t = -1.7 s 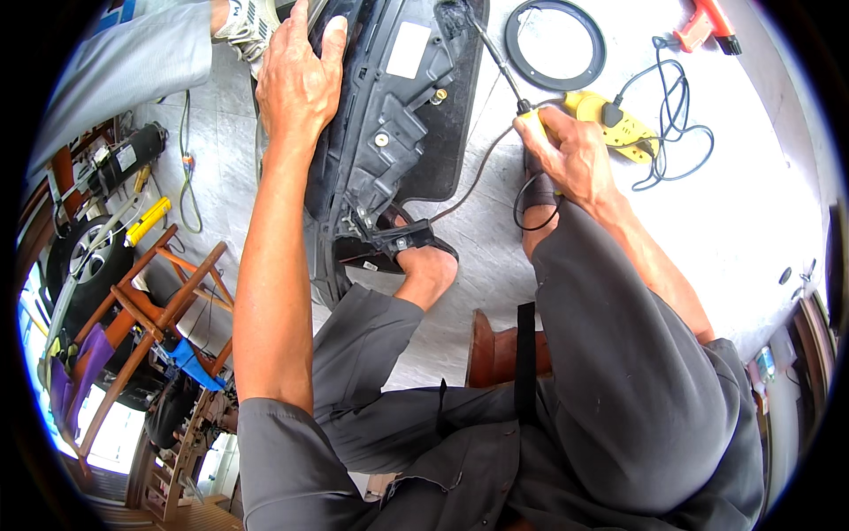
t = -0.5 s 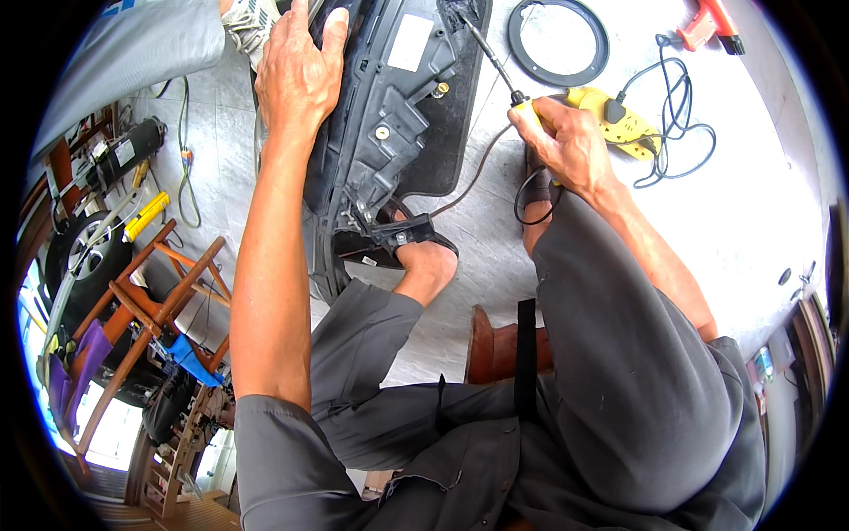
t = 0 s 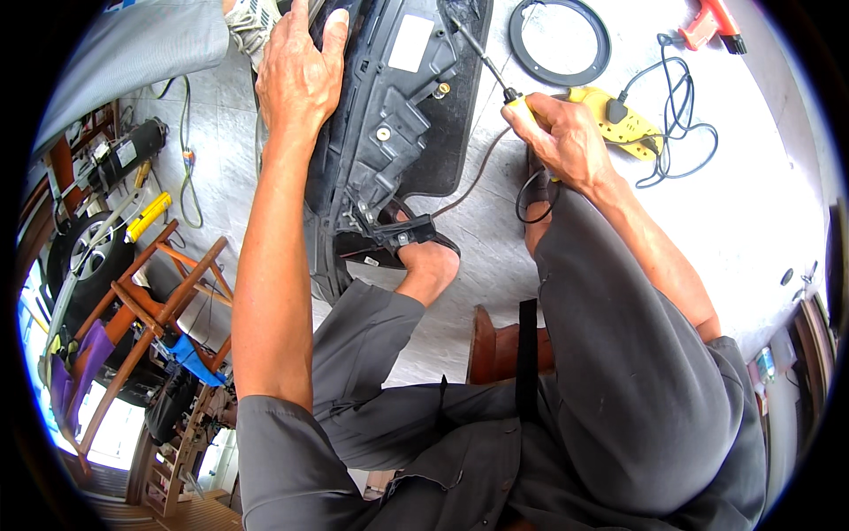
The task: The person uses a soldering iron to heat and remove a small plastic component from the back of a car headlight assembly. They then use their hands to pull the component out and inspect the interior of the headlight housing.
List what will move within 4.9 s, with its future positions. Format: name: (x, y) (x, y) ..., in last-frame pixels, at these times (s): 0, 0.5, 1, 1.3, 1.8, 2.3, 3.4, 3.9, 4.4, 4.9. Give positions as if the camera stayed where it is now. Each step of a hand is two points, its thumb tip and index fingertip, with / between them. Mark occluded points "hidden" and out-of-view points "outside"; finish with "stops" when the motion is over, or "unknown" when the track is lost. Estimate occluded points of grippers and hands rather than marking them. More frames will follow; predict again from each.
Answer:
yellow soldering iron: (515, 102) (522, 108) (520, 105) (524, 103) (518, 101) (516, 108) (529, 104) (525, 109) (525, 111) (527, 121)
right hand: (508, 114)/(535, 127) (515, 121)/(546, 136) (514, 118)/(538, 128) (518, 116)/(537, 119) (510, 113)/(537, 124) (510, 123)/(536, 131) (521, 117)/(545, 127) (518, 122)/(546, 134) (517, 124)/(544, 133) (520, 134)/(541, 141)

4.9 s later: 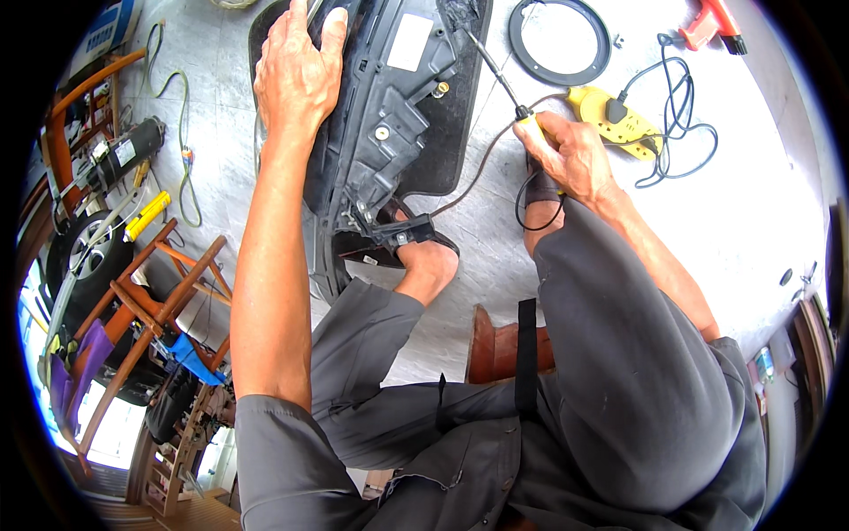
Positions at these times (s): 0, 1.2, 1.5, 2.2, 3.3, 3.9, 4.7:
yellow soldering iron: (527, 121) (526, 101) (520, 98) (509, 95) (483, 92) (505, 98) (484, 108)
right hand: (519, 134)/(540, 140) (547, 80)/(515, 116) (537, 75)/(510, 110) (527, 69)/(500, 105) (505, 66)/(463, 97) (526, 79)/(479, 106) (505, 87)/(462, 124)

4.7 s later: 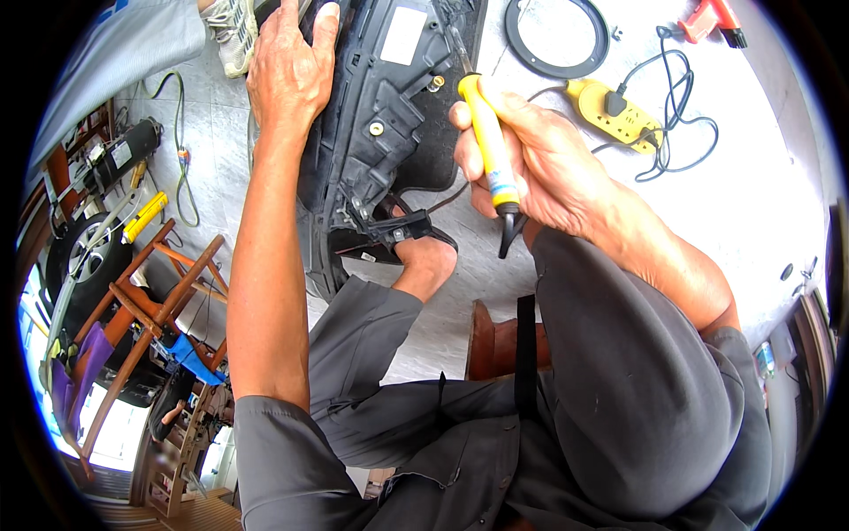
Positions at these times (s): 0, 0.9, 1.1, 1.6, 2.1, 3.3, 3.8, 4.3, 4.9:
yellow soldering iron: (476, 101) (479, 99) (474, 103) (481, 110) (602, 61) (734, 94) (737, 84) stops
left hand: (340, 8)/outside (340, 8)/outside (341, 8)/outside (340, 8)/outside (327, 12)/outside (323, 16)/outside (332, 11)/outside (334, 11)/outside (338, 8)/outside
right hand: (499, 80)/(456, 118) (498, 74)/(457, 111) (497, 76)/(456, 117) (503, 85)/(466, 131) (592, 71)/(568, 87) (733, 78)/(742, 84) (479, 32)/(471, 25) (460, 18)/(460, 25) (458, 5)/(467, 17)

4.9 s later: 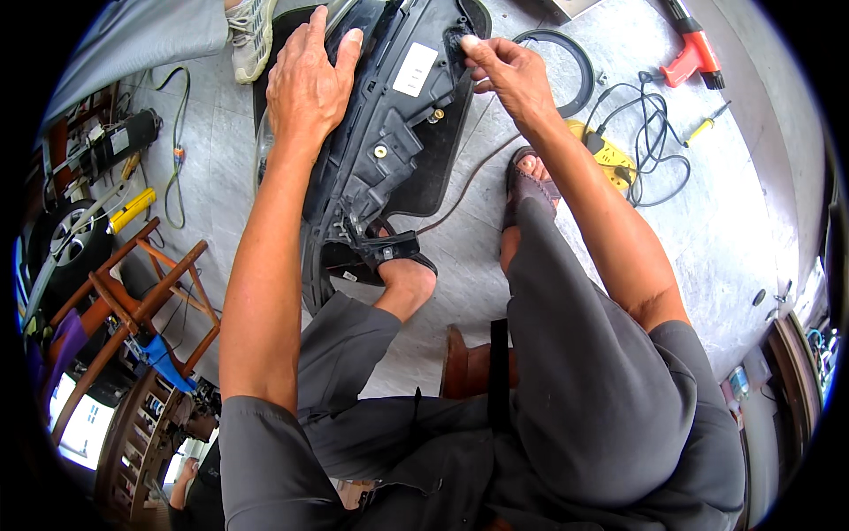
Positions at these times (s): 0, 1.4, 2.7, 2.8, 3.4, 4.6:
small metal clip: (601, 76) (601, 76) (601, 76) (601, 76) (605, 73) (569, 89)
right hand: (464, 45)/(469, 57) (493, 26)/(477, 49) (474, 73)/(455, 66) (473, 77)/(456, 69) (601, 77)/(611, 68) (590, 100)/(545, 73)

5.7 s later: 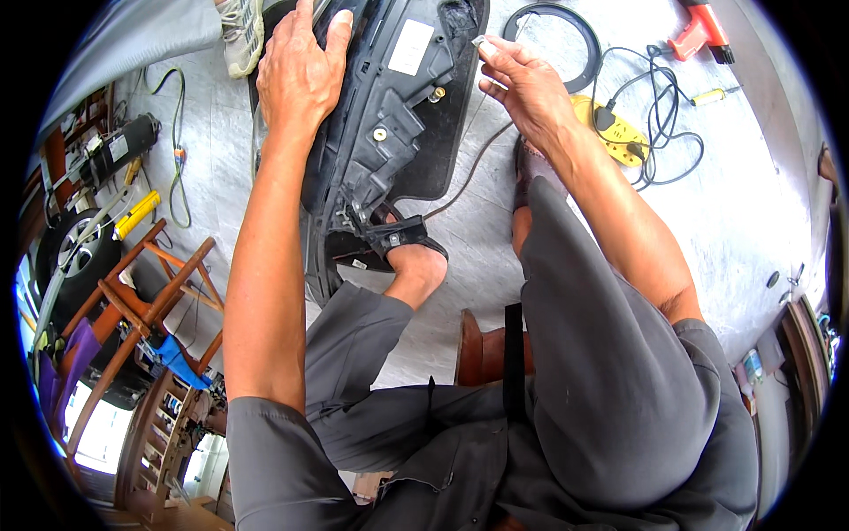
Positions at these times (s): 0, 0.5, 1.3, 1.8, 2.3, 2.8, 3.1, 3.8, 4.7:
small metal clip: (480, 42) (469, 36) (470, 34) (469, 35) (468, 34) (469, 34) (469, 32) (470, 37) (471, 25)
right hand: (489, 48)/(479, 44) (478, 41)/(471, 38) (472, 41)/(467, 48) (470, 39)/(467, 49) (469, 38)/(468, 46) (472, 36)/(465, 44) (469, 34)/(468, 44) (465, 43)/(465, 49) (473, 36)/(461, 43)

